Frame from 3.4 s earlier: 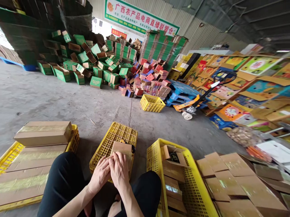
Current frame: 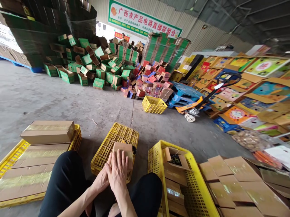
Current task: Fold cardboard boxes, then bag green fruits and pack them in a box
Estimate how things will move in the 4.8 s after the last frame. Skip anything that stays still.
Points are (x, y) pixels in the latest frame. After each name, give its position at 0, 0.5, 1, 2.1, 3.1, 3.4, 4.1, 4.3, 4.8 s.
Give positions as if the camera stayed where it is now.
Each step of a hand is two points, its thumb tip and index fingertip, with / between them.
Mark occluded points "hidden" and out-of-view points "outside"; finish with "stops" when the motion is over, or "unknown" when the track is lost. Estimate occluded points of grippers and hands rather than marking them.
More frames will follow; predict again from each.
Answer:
taped brown cardboard box: (122, 158) (122, 158) (121, 157) (122, 158) (130, 163) (124, 165) (117, 164) stops
left hand: (114, 170)/(111, 156) (114, 167)/(115, 153) (116, 166)/(120, 153) (114, 167)/(119, 158) (118, 165)/(120, 165) (110, 161)/(108, 162) (100, 166)/(102, 157) (103, 167)/(105, 157) (110, 176)/(116, 162)
right hand: (107, 163)/(113, 151) (110, 170)/(113, 157) (119, 160)/(126, 149) (115, 165)/(121, 153) (135, 170)/(142, 160) (140, 172)/(141, 162) (131, 169)/(134, 162) (128, 169)/(133, 162) (114, 172)/(119, 162)

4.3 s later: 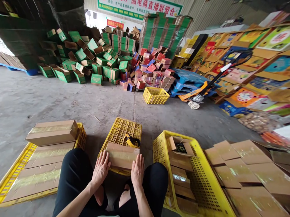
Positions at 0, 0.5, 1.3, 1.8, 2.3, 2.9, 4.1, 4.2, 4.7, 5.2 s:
left hand: (109, 162)/(109, 152) (116, 169)/(121, 156) (112, 161)/(112, 151) (112, 161)/(114, 152) (120, 158)/(121, 149) (122, 163)/(122, 151) (118, 164)/(123, 158) (118, 162)/(121, 155) (115, 156)/(117, 148) (108, 153)/(110, 146)
right hand: (133, 162)/(138, 155) (120, 165)/(124, 156) (123, 159)/(129, 153) (118, 155)/(120, 149) (130, 158)/(135, 151) (124, 165)/(133, 151) (122, 165)/(122, 155) (122, 163)/(122, 155) (116, 155)/(116, 149) (133, 154)/(133, 149)

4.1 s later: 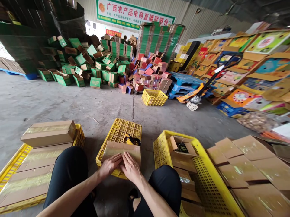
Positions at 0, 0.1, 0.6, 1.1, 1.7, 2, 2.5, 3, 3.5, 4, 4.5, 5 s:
left hand: (118, 164)/(124, 158) (118, 162)/(121, 154) (114, 156)/(117, 148) (108, 153)/(110, 145) (121, 169)/(122, 155) (119, 168)/(122, 156) (107, 159)/(107, 147) (107, 160)/(108, 149) (112, 165)/(117, 155) (111, 167)/(115, 158) (115, 168)/(119, 158) (107, 155)/(109, 147)
right hand: (122, 165)/(122, 154) (122, 162)/(122, 154) (115, 154)/(115, 148) (133, 153)/(133, 148) (124, 168)/(129, 156) (121, 168)/(123, 156) (134, 164)/(136, 156) (136, 166)/(136, 161) (127, 163)/(127, 155) (129, 165)/(128, 160) (115, 165)/(116, 158) (110, 157)/(112, 155)

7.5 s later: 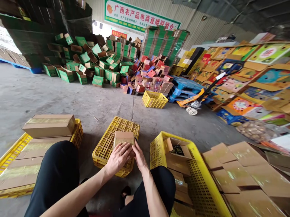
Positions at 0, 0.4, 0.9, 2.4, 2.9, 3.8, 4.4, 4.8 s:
left hand: (128, 155)/(133, 146) (129, 154)/(132, 140) (114, 154)/(120, 144) (119, 155)/(122, 143) (120, 156)/(122, 144) (123, 138)/(120, 140) (116, 153)/(120, 146) (116, 152)/(118, 142)
right hand: (133, 145)/(134, 137) (133, 145)/(134, 137) (132, 145)/(133, 137) (129, 148)/(127, 141) (127, 147)/(125, 140) (128, 147)/(125, 140) (123, 150)/(125, 139) (121, 149)/(123, 139)

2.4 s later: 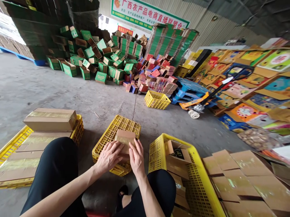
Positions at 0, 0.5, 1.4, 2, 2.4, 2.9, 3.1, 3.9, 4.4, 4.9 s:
left hand: (121, 156)/(124, 144) (122, 157)/(125, 145) (125, 139)/(123, 140) (117, 154)/(122, 147) (118, 152)/(121, 143) (118, 152)/(122, 143) (118, 152)/(122, 144) (120, 154)/(122, 143) (129, 155)/(132, 140) (127, 156)/(131, 140)
right hand: (131, 150)/(129, 142) (130, 149)/(128, 141) (130, 149)/(128, 141) (125, 152)/(128, 140) (123, 151)/(125, 140) (120, 141)/(118, 136) (119, 140)/(115, 136) (133, 147)/(135, 138) (134, 149)/(134, 142) (136, 149)/(132, 141)

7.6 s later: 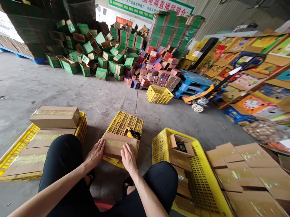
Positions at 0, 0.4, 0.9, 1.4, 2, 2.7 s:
left hand: (102, 154)/(105, 141) (104, 152)/(106, 141) (103, 152)/(106, 141) (103, 151)/(106, 141) (105, 151)/(106, 142) (114, 153)/(116, 143)
right hand: (122, 150)/(121, 145) (112, 151)/(111, 146) (116, 148)/(110, 145) (107, 150)/(106, 142) (120, 147)/(122, 140) (126, 159)/(134, 142)

